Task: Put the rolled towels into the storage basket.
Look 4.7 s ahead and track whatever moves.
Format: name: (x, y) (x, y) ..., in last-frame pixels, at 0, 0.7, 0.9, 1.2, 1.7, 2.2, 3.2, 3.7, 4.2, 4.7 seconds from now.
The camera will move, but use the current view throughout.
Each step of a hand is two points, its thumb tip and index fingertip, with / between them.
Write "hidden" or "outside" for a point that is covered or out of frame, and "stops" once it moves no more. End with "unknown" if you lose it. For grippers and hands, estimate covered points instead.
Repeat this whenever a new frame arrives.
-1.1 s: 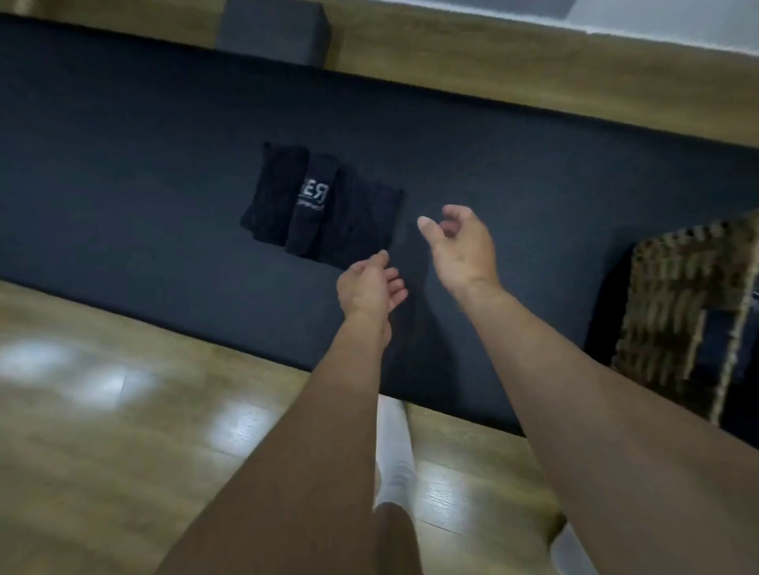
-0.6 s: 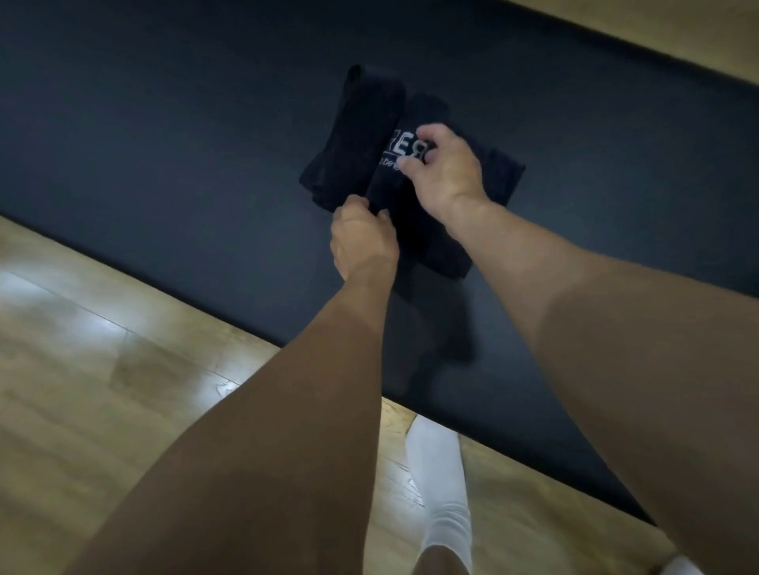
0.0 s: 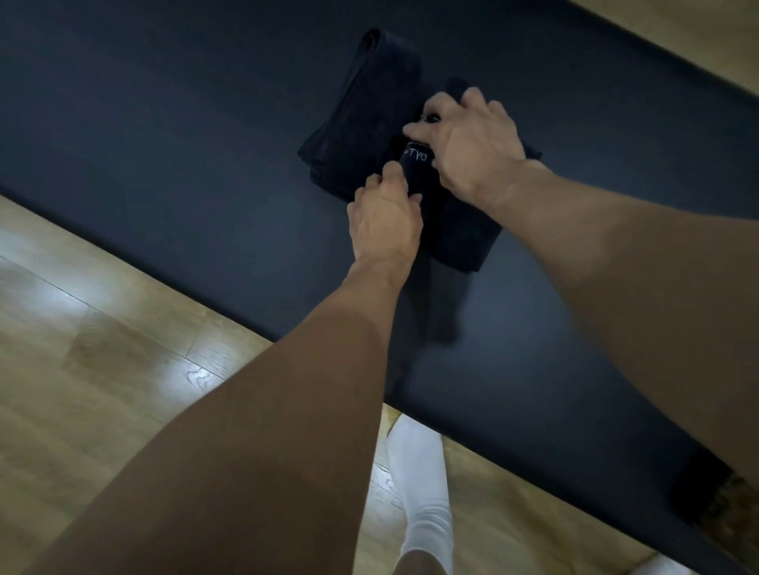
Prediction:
navy towel with white logo: (457, 184) (498, 186) (506, 187) (522, 199) outside outside outside outside stops
plain navy towel: (364, 113) (364, 113) (364, 113) (364, 113) (364, 113) (364, 113) (364, 113) (364, 113) (364, 113) (383, 138)
left hand: (417, 194)/(399, 183) (507, 193)/(464, 191) (512, 202)/(468, 190) (542, 216)/(495, 207) outside outside outside outside (363, 131)/(330, 128) (397, 167)/(372, 170)
right hand: (443, 150)/(415, 121) (483, 158)/(522, 127) (497, 162)/(544, 157) (521, 179)/(520, 195) outside outside outside outside (414, 104)/(442, 118) (354, 111)/(394, 134)

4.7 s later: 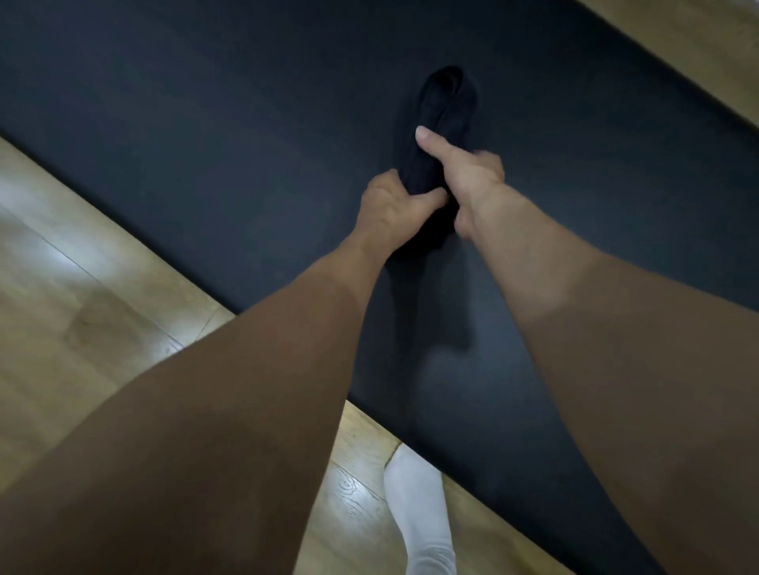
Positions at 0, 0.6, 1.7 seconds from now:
plain navy towel: (435, 160) outside outside
left hand: (447, 193)/(417, 191) outside outside
right hand: (413, 130)/(445, 157) outside outside

